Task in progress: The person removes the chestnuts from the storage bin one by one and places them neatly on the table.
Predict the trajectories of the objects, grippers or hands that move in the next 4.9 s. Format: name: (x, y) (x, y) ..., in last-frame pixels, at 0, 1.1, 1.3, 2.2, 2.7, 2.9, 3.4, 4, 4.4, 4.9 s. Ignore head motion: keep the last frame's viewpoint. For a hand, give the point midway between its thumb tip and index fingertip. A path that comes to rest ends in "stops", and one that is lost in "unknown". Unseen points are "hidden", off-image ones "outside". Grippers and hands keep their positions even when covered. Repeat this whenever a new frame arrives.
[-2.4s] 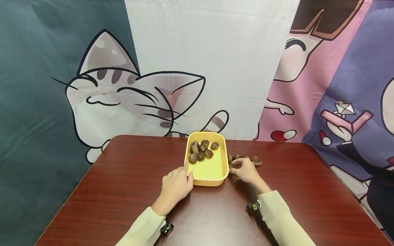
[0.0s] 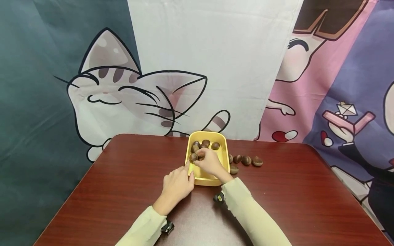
brown chestnut: (193, 158) (193, 163) (193, 164) (196, 159) (208, 155) (212, 155) (225, 157) (238, 160) (243, 163) (242, 167)
right hand: (194, 159) (191, 164) (191, 165) (194, 160) (205, 156) (210, 157) (223, 158) (236, 161) (242, 165) (242, 169)

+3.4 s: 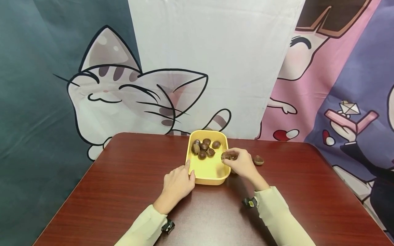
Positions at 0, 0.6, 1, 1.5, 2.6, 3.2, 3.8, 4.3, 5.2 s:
brown chestnut: (226, 156) (239, 159) (244, 162) (243, 166) stops
right hand: (224, 157) (237, 160) (243, 164) (243, 168) (242, 166) (226, 153) (209, 148) (208, 150) (206, 156)

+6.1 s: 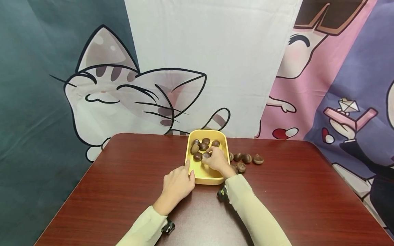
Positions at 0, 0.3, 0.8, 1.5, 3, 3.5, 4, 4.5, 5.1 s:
brown chestnut: (206, 156) (206, 152) (207, 148) (222, 148) (251, 166) stops
right hand: (204, 157) (204, 152) (206, 148) (221, 147) (250, 168) (250, 169) (250, 169) (243, 162) (213, 152)

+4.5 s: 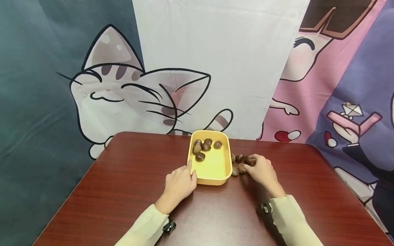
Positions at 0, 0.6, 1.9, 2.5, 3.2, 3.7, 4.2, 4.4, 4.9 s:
brown chestnut: (200, 156) (200, 156) (200, 157) (197, 160) (195, 165) (197, 165) (198, 156) (201, 155) (219, 156)
right hand: (246, 163) (216, 153) (199, 158) (197, 161) (194, 168) (194, 168) (197, 158) (200, 156) (219, 158)

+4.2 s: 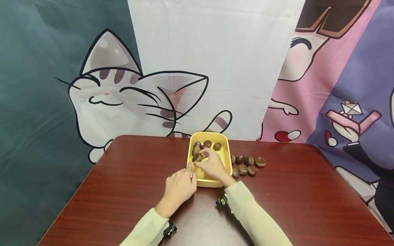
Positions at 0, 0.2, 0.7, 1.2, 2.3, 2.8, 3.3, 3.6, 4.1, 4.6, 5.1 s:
brown chestnut: (198, 158) (200, 156) (218, 158) (239, 158) (264, 167) (264, 172) stops
right hand: (196, 160) (199, 158) (218, 159) (239, 159) (264, 170) (265, 173) (264, 170) (253, 160) (221, 152) (202, 155) (194, 154)

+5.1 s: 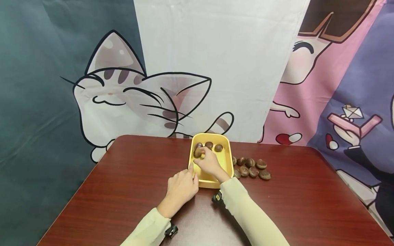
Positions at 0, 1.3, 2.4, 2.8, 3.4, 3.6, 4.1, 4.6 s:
brown chestnut: (198, 153) (197, 153) (196, 156) (196, 161) (197, 164) (197, 164) (198, 159) (207, 155)
right hand: (196, 155) (194, 157) (195, 159) (194, 161) (194, 167) (193, 167) (195, 159) (204, 155)

